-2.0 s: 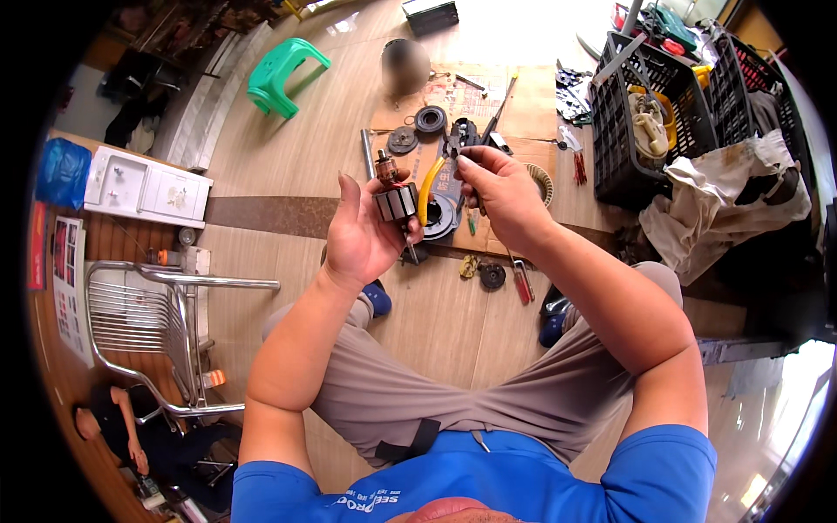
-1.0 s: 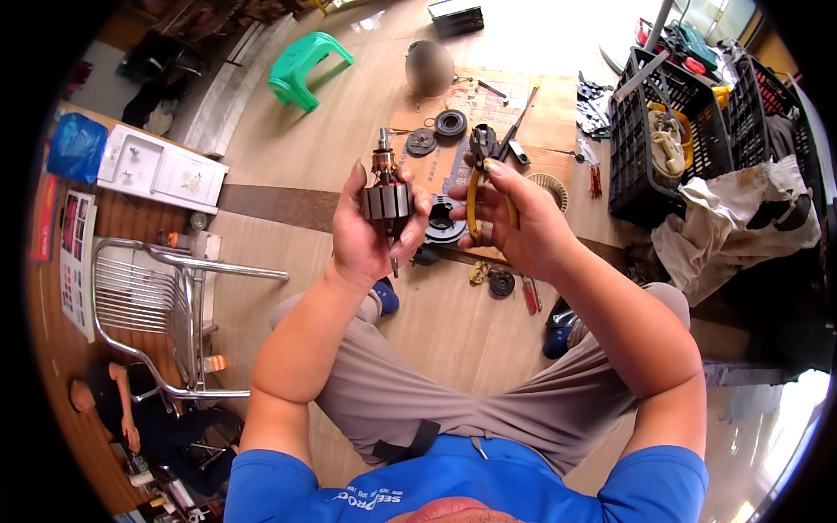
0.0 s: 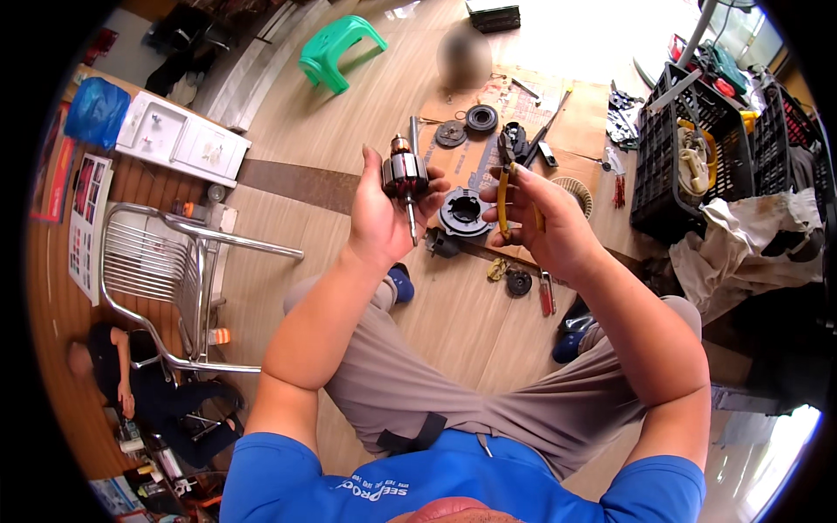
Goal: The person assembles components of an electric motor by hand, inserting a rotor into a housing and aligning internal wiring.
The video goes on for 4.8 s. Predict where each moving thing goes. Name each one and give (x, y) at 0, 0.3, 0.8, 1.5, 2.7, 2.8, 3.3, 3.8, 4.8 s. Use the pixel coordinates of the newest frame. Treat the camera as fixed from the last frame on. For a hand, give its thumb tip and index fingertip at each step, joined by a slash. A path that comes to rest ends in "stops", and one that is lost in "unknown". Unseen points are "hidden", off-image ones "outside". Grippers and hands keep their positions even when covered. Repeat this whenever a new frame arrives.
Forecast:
motor rotor with copper windings: (404, 174) (395, 166) (392, 162) (407, 174) (437, 217) (437, 217) (448, 213) (454, 214) (447, 204)
left hand: (364, 151)/(418, 154) (358, 149)/(405, 142) (359, 151)/(410, 153) (380, 148)/(429, 146) (420, 182)/(465, 173) (421, 183)/(465, 173) (430, 229)/(459, 169) (456, 237)/(459, 168) (474, 219)/(450, 173)
right hand: (520, 169)/(499, 180) (524, 170)/(494, 179) (522, 172)/(499, 181) (517, 179)/(493, 179) (500, 218)/(490, 182) stops

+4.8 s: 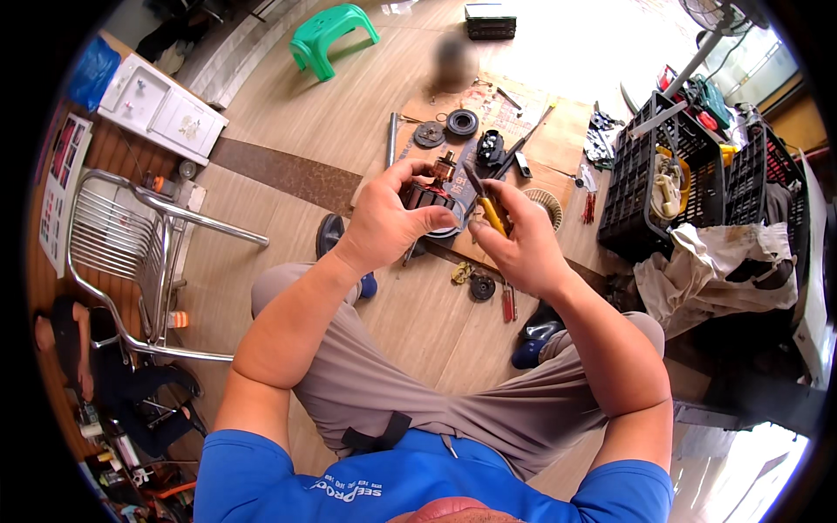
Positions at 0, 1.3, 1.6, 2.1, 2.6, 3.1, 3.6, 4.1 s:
motor rotor with copper windings: (430, 203) (434, 208) (432, 210) (438, 211) (436, 210) (439, 211) stops
left hand: (457, 219)/(436, 172) (455, 204)/(440, 175) (449, 207)/(440, 176) (457, 211)/(451, 178) (457, 206)/(448, 193) (455, 214)/(456, 186) (463, 219)/(458, 190) (451, 212)/(464, 192)
right hand: (476, 224)/(483, 188) (495, 210)/(483, 173) stops

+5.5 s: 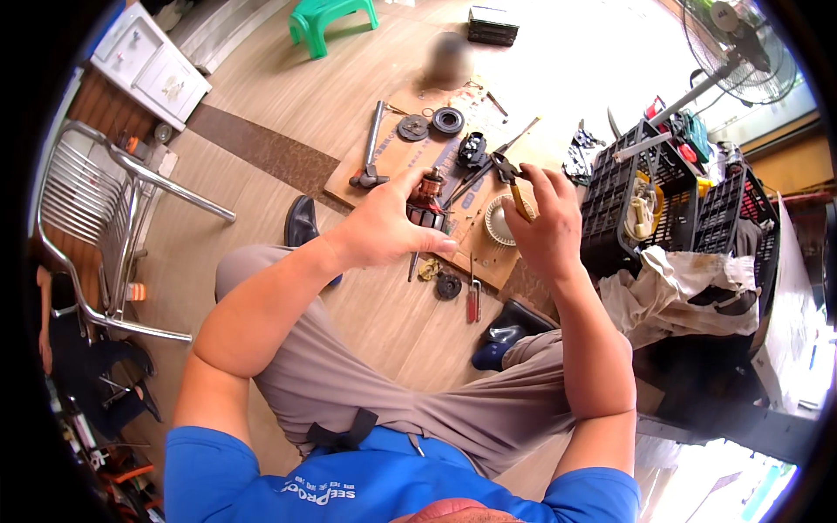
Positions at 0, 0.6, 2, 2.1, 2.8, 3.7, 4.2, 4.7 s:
motor rotor with copper windings: (424, 213) (410, 171) (448, 209) (453, 212) (445, 199) (423, 166) (431, 171) (443, 223)
yellow-handled pliers: (515, 190) hidden (498, 286) stops
left hand: (445, 247)/(439, 184) (412, 186)/(424, 133) (458, 241)/(452, 181) (459, 238)/(458, 187) (446, 227)/(446, 184) (398, 157)/(428, 162) (408, 158)/(438, 166) (430, 211)/(457, 198)
right hand: (513, 201)/(527, 165) (503, 286)/(514, 273) (466, 215)/(460, 207) (471, 215)/(464, 209) (465, 219)/(461, 214) (455, 228)/(458, 235) (462, 220)/(465, 193) (481, 210)/(472, 213)

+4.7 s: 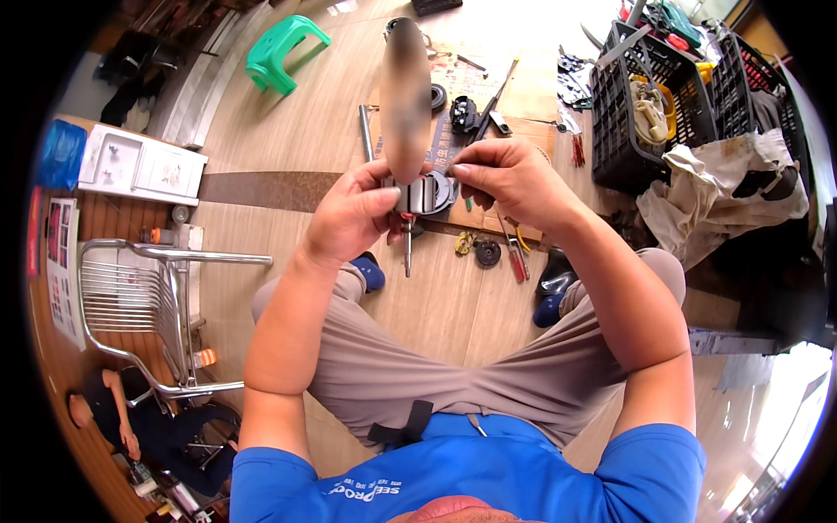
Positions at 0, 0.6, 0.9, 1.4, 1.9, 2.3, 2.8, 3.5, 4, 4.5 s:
motor rotor with copper windings: (415, 196) (377, 155) (340, 139) (362, 145) (435, 194) (422, 185) (406, 172) (310, 127) (412, 189) (420, 186)
left hand: (389, 190)/(426, 167) (405, 177)/(386, 140) (312, 139)/(340, 129) (339, 145)/(360, 126) (428, 222)/(436, 170) (428, 209)/(420, 162) (416, 188)/(406, 154) (278, 133)/(299, 120) (394, 200)/(397, 152) (420, 209)/(417, 163)
right hand: (454, 169)/(449, 175) (476, 196)/(477, 199) (496, 202)/(495, 195) (502, 229)/(497, 198) (458, 214)/(447, 207) (485, 169)/(481, 162) (491, 175)/(484, 168) (489, 197)/(492, 197) (434, 216)/(417, 192) (470, 180)/(464, 170)

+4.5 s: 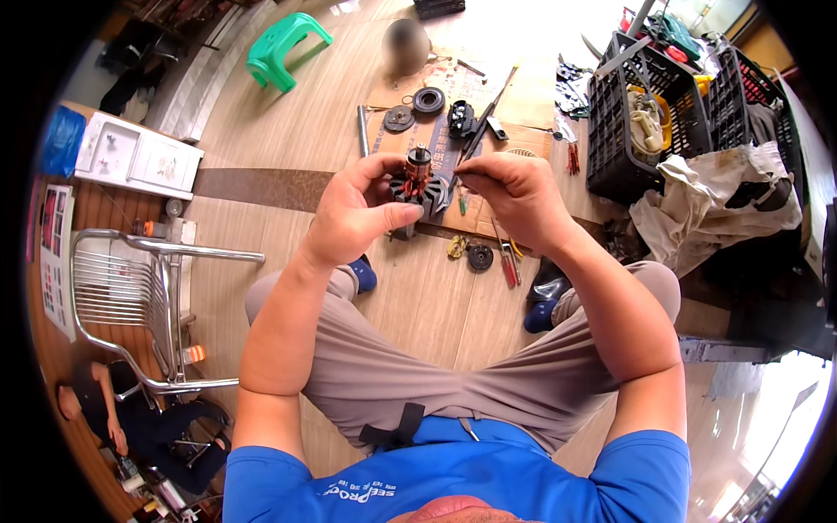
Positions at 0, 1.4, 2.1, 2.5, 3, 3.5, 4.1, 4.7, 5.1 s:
motor rotor with copper windings: (417, 187) (422, 204) (376, 153) (347, 136) (417, 187) (413, 187) (386, 156) (365, 145) (418, 187)
left hand: (417, 209)/(415, 164) (413, 227)/(422, 175) (377, 151)/(375, 136) (313, 135)/(341, 123) (388, 180)/(409, 147) (420, 206)/(411, 167) (401, 176)/(387, 139) (342, 145)/(350, 119) (408, 212)/(412, 159)
right hand: (466, 183)/(461, 173) (438, 214)/(417, 186) (466, 226)/(451, 217) (468, 221)/(460, 203) (434, 210)/(418, 204) (476, 169)/(475, 162) (478, 198)/(475, 193) (465, 237)/(466, 225) (442, 205)/(426, 170)

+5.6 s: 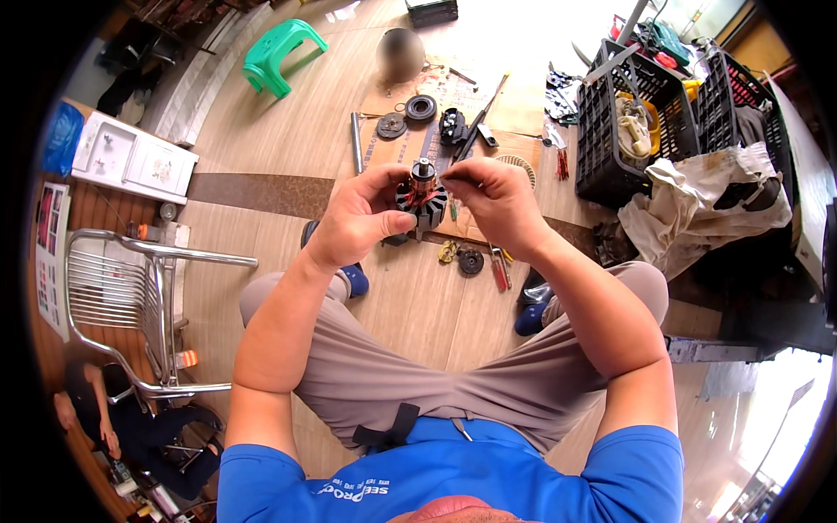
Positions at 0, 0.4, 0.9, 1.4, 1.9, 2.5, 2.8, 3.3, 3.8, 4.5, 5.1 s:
motor rotor with copper windings: (421, 199) (389, 166) (330, 134) (380, 160) (415, 196) (370, 158) (326, 136) (412, 197) (407, 189) (343, 143) (414, 199)
left hand: (414, 220)/(420, 174) (400, 180)/(393, 152) (305, 134)/(324, 120) (354, 150)/(373, 150) (397, 178)/(411, 165) (366, 156)/(365, 138) (298, 131)/(323, 127) (385, 199)/(402, 157) (408, 204)/(407, 166) (315, 144)/(335, 129) (401, 210)/(409, 164)
right hand: (451, 186)/(447, 181) (464, 207)/(462, 199) (466, 218)/(472, 220) (429, 215)/(422, 197) (441, 186)/(441, 188) (465, 215)/(465, 207) (471, 203)/(473, 202) (429, 212)/(407, 194) (457, 179)/(451, 172) (456, 209)/(451, 199) (442, 195)/(436, 191)

